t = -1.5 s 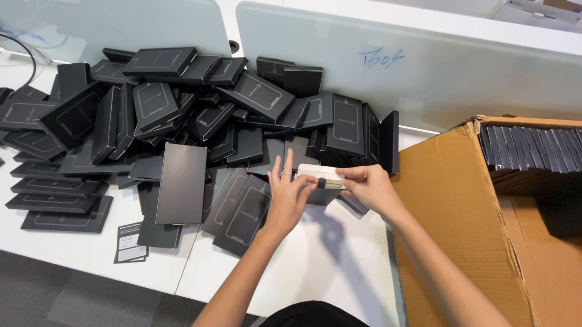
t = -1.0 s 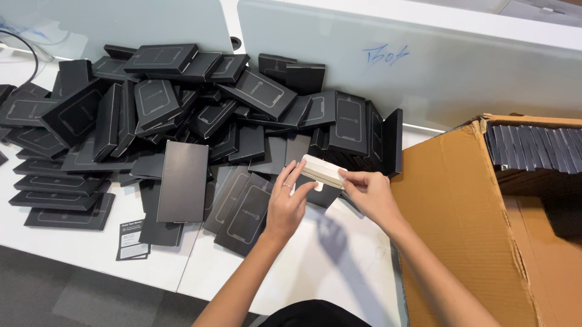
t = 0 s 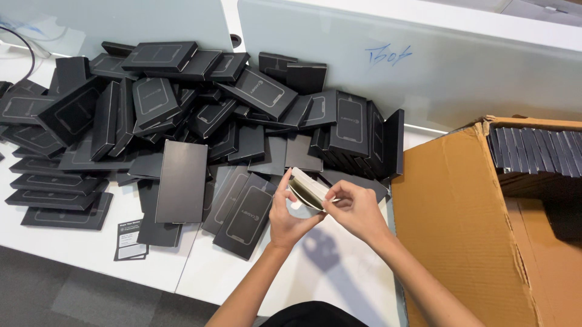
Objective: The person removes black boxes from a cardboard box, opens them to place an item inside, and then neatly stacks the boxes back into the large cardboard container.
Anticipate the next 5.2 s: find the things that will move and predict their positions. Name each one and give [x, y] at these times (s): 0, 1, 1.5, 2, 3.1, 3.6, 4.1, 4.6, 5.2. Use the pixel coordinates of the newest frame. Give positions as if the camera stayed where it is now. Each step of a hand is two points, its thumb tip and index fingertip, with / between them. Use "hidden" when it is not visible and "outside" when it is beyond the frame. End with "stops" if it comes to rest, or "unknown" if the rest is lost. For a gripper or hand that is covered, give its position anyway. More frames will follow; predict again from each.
slim black box: [308, 195] [308, 196] [323, 187] [324, 190] [323, 192] [320, 193] stops
left hand: [324, 215]/[294, 190] [326, 215]/[290, 179] [342, 200]/[302, 167] [321, 184]/[312, 187] [309, 178]/[311, 174] [302, 182]/[303, 174] [310, 183]/[310, 175] stops
right hand: [325, 203]/[330, 201] [327, 206]/[331, 203] [347, 183]/[342, 177] [348, 184]/[343, 176] [355, 177]/[342, 176] [344, 183]/[357, 184] [342, 189]/[343, 179] stops

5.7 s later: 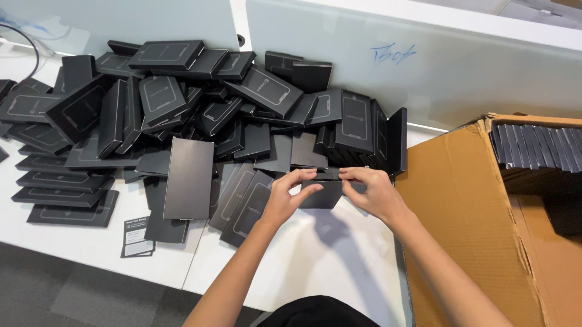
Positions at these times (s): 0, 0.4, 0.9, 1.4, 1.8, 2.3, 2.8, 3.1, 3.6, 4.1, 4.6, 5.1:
slim black box: [322, 191] [320, 191] [323, 193] [324, 198] [394, 159] [576, 165] [580, 201] [564, 199] [565, 195] [556, 196] [560, 209] [560, 209]
left hand: [319, 188]/[315, 177] [314, 186]/[312, 174] [302, 195]/[308, 172] [303, 204]/[296, 171] [324, 189]/[308, 159] [486, 171]/[493, 133] [537, 183]/[573, 151] [528, 186]/[566, 153] [528, 185]/[570, 152] [526, 185]/[567, 151] [527, 185]/[567, 150] [557, 178]/[564, 146]
right hand: [346, 185]/[343, 176] [336, 189]/[342, 176] [329, 201]/[339, 175] [344, 205]/[350, 194] [455, 182]/[471, 171] outside outside outside outside outside outside outside

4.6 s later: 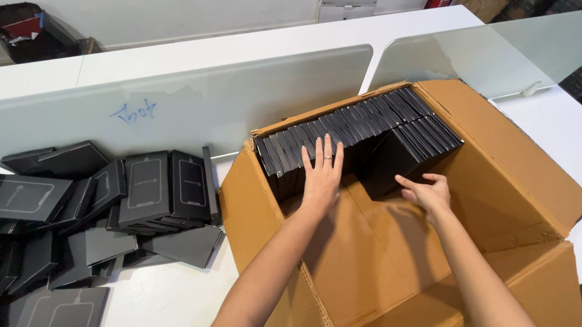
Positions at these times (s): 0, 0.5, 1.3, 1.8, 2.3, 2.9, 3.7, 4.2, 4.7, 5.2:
slim black box: [73, 310] [73, 310] [71, 320] [76, 319] [107, 325] [168, 282] [125, 287] [130, 291] [128, 295] [135, 289]
left hand: [331, 182]/[338, 143] [320, 179]/[308, 151] outside outside outside [88, 315]/[104, 305] [111, 297]/[110, 282] [113, 295]/[119, 283] [112, 287]/[125, 280] [113, 302]/[109, 276]
right hand: [401, 178]/[427, 176] [340, 168]/[352, 159] outside/[121, 299] outside/[138, 297] [132, 288]/[126, 259] [212, 263]/[216, 262] [136, 289]/[122, 281] [132, 286]/[125, 280] [114, 305]/[118, 288] [133, 280]/[148, 273]

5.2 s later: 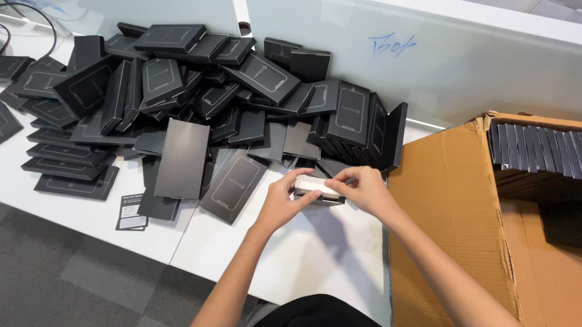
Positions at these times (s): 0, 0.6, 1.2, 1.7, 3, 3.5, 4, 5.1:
left hand: [318, 193]/[312, 172] [316, 193]/[317, 178] [313, 192]/[314, 177] [317, 192]/[317, 176] [307, 189]/[304, 170] [290, 178]/[296, 169] [306, 181]/[300, 177] [314, 188]/[318, 181]
right hand: [330, 184]/[335, 185] [330, 184]/[342, 185] [332, 198]/[339, 185] [343, 194]/[341, 182] [353, 181]/[337, 169] [351, 178]/[337, 165] stops

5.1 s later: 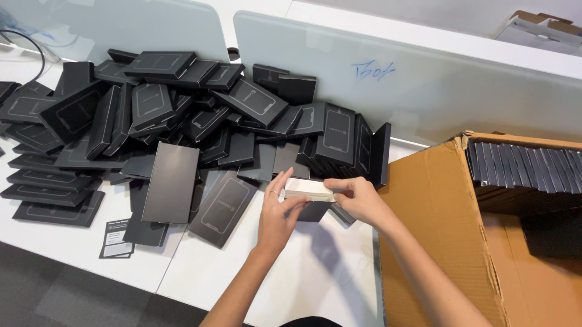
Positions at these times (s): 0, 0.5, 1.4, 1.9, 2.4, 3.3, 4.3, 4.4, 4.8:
left hand: [305, 206]/[309, 200] [304, 212]/[309, 210] [296, 202]/[296, 207] [325, 218]/[286, 180] [322, 229]/[300, 202] [321, 229]/[299, 213] [326, 217]/[289, 194] [323, 210]/[281, 189] [312, 207]/[285, 193]
right hand: [339, 197]/[327, 181] [336, 197]/[326, 182] [336, 199]/[326, 185] [325, 207]/[321, 191] [319, 204]/[321, 184] [321, 212]/[318, 201] [319, 204]/[316, 195] [321, 204]/[318, 194] [329, 197]/[330, 185]

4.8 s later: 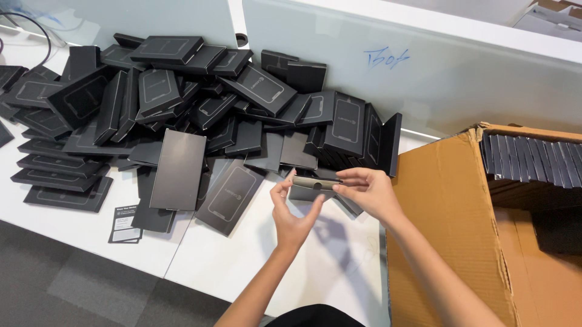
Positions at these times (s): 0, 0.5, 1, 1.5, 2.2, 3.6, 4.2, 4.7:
left hand: [320, 198]/[292, 183] [289, 180]/[287, 176] [294, 184]/[293, 177] [308, 190]/[307, 174] [308, 184]/[306, 179] [310, 188]/[308, 176] [295, 186]/[302, 180] [298, 189]/[304, 183]
right hand: [337, 188]/[338, 176] [339, 188]/[338, 172] [342, 183]/[339, 175] [340, 183]/[337, 177] [342, 192]/[321, 186] [318, 206]/[315, 192] [331, 186]/[326, 178] [330, 190]/[325, 182]

